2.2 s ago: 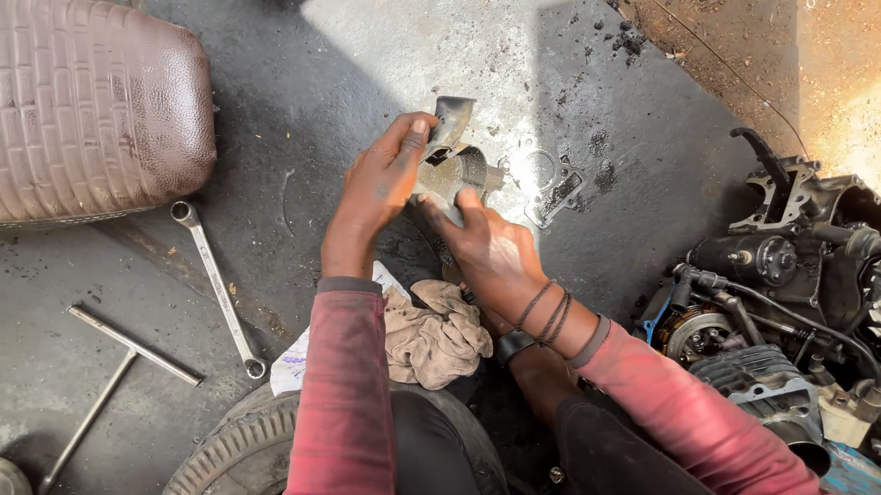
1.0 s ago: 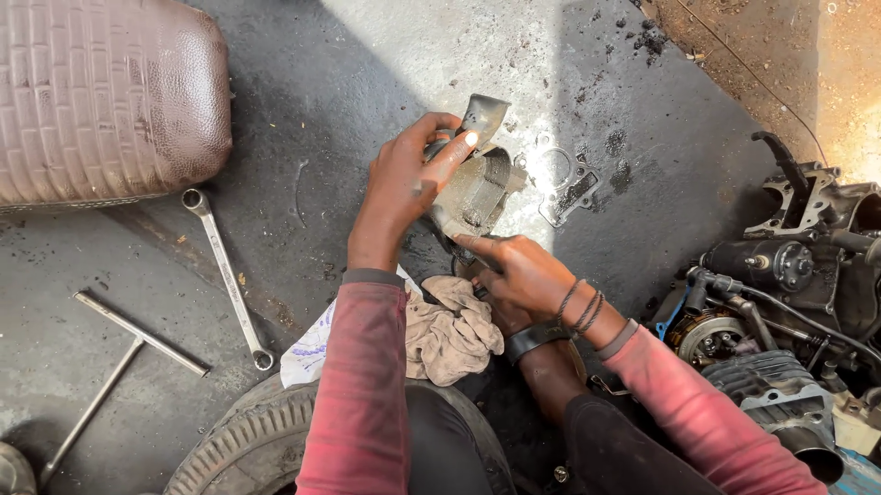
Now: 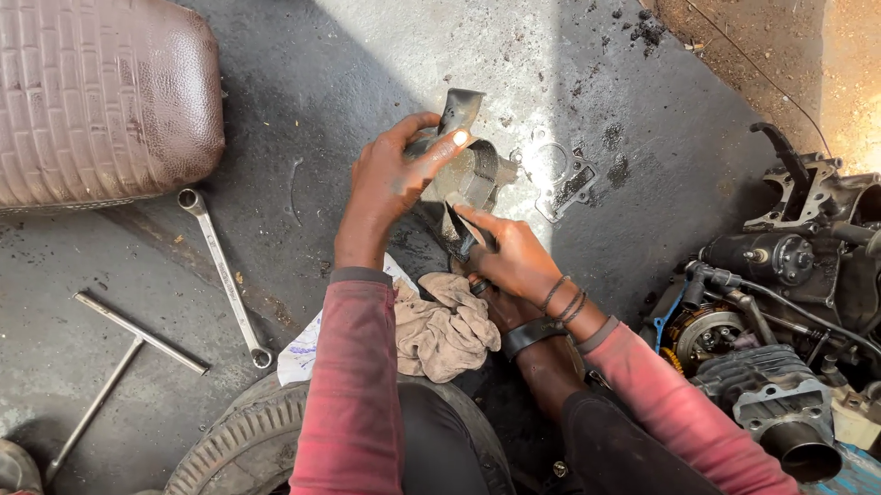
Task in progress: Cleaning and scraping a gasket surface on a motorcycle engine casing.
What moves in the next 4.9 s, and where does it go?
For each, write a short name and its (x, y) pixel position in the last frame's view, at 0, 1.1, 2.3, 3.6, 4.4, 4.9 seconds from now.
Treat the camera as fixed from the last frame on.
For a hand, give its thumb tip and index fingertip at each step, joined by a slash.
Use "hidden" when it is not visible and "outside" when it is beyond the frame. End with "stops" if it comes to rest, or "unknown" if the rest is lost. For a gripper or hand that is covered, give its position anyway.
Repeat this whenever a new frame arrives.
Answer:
greasy metal engine side cover: (463, 168) (454, 178) (449, 181) (435, 188) (442, 190) (448, 177)
flat metal scraper blade with orange side: (465, 224) (491, 234) (543, 265) (446, 203) (451, 239) (432, 216)
left hand: (468, 141)/(436, 122) (440, 133)/(421, 135) (427, 142)/(415, 141) (402, 141)/(401, 156) (412, 156)/(409, 173) (427, 147)/(430, 159)
right hand: (475, 246)/(456, 204) (520, 274)/(484, 233) (537, 266)/(513, 268) (481, 224)/(458, 179) (472, 246)/(449, 223) (446, 232)/(427, 207)

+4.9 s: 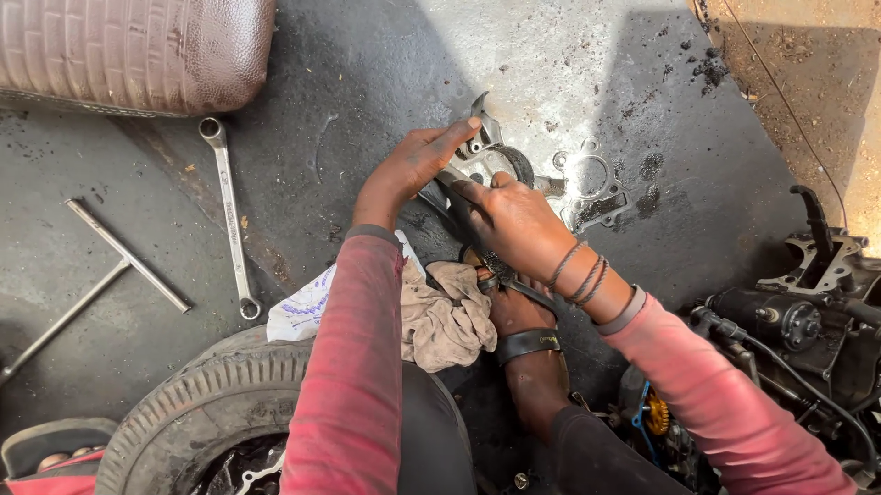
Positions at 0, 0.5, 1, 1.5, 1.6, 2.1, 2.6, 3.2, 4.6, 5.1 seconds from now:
greasy metal engine side cover: (485, 161) (481, 165) (481, 176) (497, 144) (491, 143) (501, 149) (559, 103) (563, 104) (559, 91) (562, 97)
flat metal scraper blade with orange side: (463, 197) (461, 203) (499, 244) (483, 196) (478, 204) (495, 202) (506, 224) (510, 228) (519, 234) (537, 213)
left hand: (475, 125)/(466, 140) (469, 126)/(456, 134) (483, 121)/(455, 158) (510, 108)/(476, 115) (505, 107)/(471, 111) (517, 115)/(474, 104) (577, 140)/(533, 112) (582, 137)/(534, 111) stops
right hand: (473, 216)/(459, 187) (484, 225)/(462, 195) (517, 270)/(497, 239) (509, 238)/(494, 206) (506, 248)/(491, 213) (518, 241)/(501, 210) (515, 258)/(506, 227) (512, 261)/(504, 226) (533, 247)/(543, 252) (543, 225)/(551, 226)

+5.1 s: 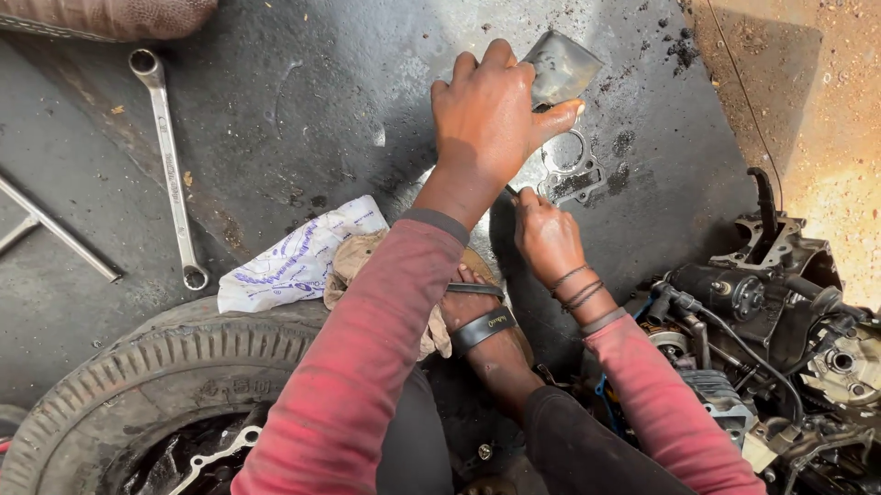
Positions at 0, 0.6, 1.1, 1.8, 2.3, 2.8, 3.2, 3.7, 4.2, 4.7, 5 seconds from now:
greasy metal engine side cover: (557, 74) (555, 77) (554, 75) (529, 41) (578, 58) (581, 49) (581, 51) (583, 51) (580, 45) (577, 59) (575, 60)
flat metal scraper blade with orange side: (512, 194) hidden hidden (502, 162) hidden hidden hidden hidden (709, 138) (715, 107) (714, 113)
left hand: (576, 116)/(522, 90) (579, 116)/(519, 84) (573, 116)/(515, 91) (553, 76)/(494, 51) (596, 108)/(537, 54) (592, 95)/(544, 58) (593, 97)/(548, 51) (592, 99)/(539, 57) (592, 102)/(541, 61) (587, 110)/(541, 76) (582, 111)/(536, 76)
right hand: (517, 206)/(525, 208) (511, 216)/(503, 196) (516, 198)/(511, 193) (546, 191)/(512, 160) (523, 180)/(525, 173) (485, 218)/(486, 215) (512, 188)/(505, 184) (519, 201)/(513, 196) (711, 144)/(704, 136) (721, 130)/(730, 92) (735, 128)/(732, 107)

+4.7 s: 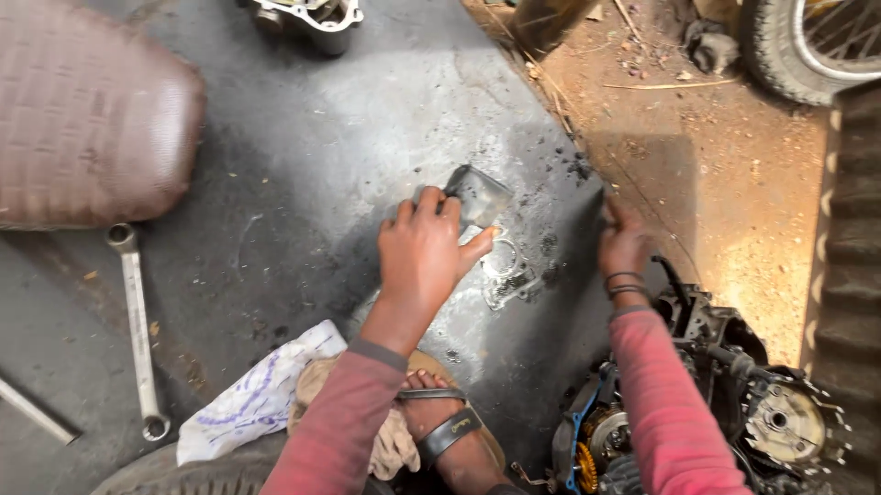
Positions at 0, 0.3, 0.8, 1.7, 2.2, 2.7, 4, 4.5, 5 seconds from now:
greasy metal engine side cover: (476, 201) (476, 201) (476, 202) (472, 200) (443, 198) (444, 200) (427, 231) stops
flat metal scraper blade with orange side: (607, 209) (604, 217) (676, 201) (587, 257) (479, 267) (434, 288) (468, 296) (438, 294) (452, 294)
left hand: (492, 237)/(452, 214) (489, 238)/(448, 215) (490, 238)/(448, 215) (485, 234)/(444, 208) (460, 218)/(424, 201) (466, 221)/(423, 205) (425, 207)/(391, 208) stops
right hand: (618, 227)/(615, 197) (623, 226)/(616, 211) (703, 202)/(693, 201) (589, 277)/(589, 261) (498, 290)/(490, 268) (456, 333)/(432, 301) (471, 308)/(463, 282) (478, 348)/(460, 313) (477, 328)/(464, 299)

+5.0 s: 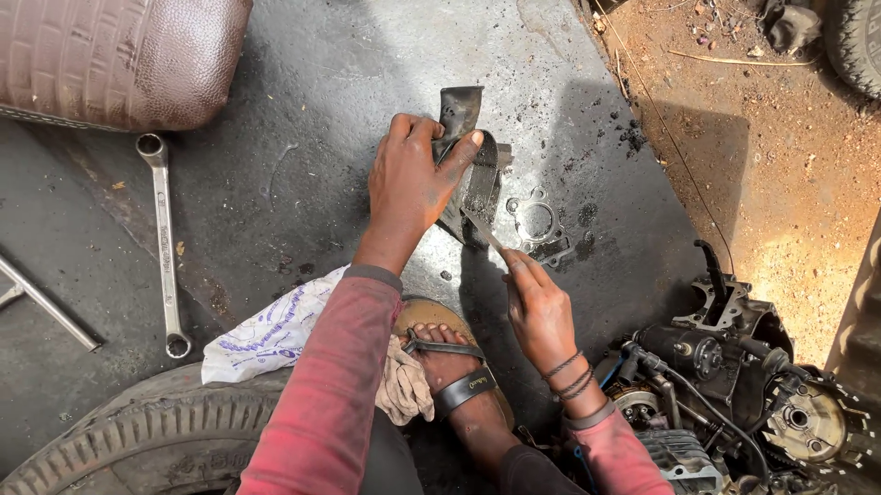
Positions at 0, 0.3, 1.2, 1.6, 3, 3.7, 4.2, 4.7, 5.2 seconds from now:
greasy metal engine side cover: (474, 170) (469, 170) (495, 164) (509, 147) (494, 135) (467, 97) (463, 97) (482, 108) (481, 105)
flat metal scraper blade with orange side: (491, 241) (489, 240) (513, 236) (486, 234) (694, 183) (539, 235) (468, 204) (446, 223) (463, 242)
left hand: (481, 140)/(438, 140) (462, 145)/(434, 136) (485, 152)/(464, 126) (497, 161)/(480, 132) (484, 144)/(467, 116) (462, 134)/(442, 101) (464, 132)/(437, 111) (491, 145)/(461, 119) (492, 141)/(464, 120)
right hand: (513, 279)/(505, 247) (512, 270)/(500, 248) (547, 268)/(527, 239) (508, 263)/(498, 241) (692, 197)/(693, 186) (558, 269)/(550, 225) (480, 218)/(466, 191) (462, 224)/(452, 206) (478, 277)/(463, 230)

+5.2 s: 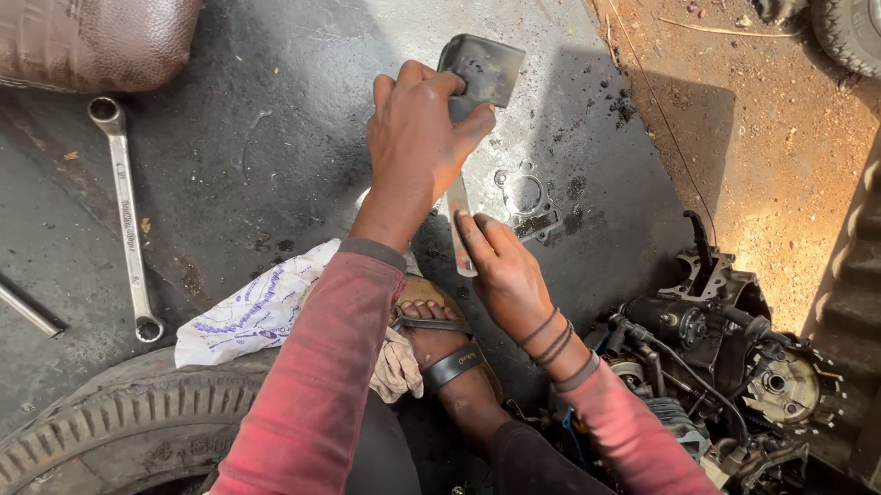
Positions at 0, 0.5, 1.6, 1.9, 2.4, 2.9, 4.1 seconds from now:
flat metal scraper blade with orange side: (460, 224) (447, 237) (519, 160) (521, 163) (512, 169) (533, 170) (527, 126)
right hand: (475, 260)/(460, 211) (465, 254)/(450, 209) (523, 159)/(502, 172) (534, 163)/(516, 174) (514, 170)/(496, 181) (546, 172)/(527, 179) (517, 129)/(505, 142)

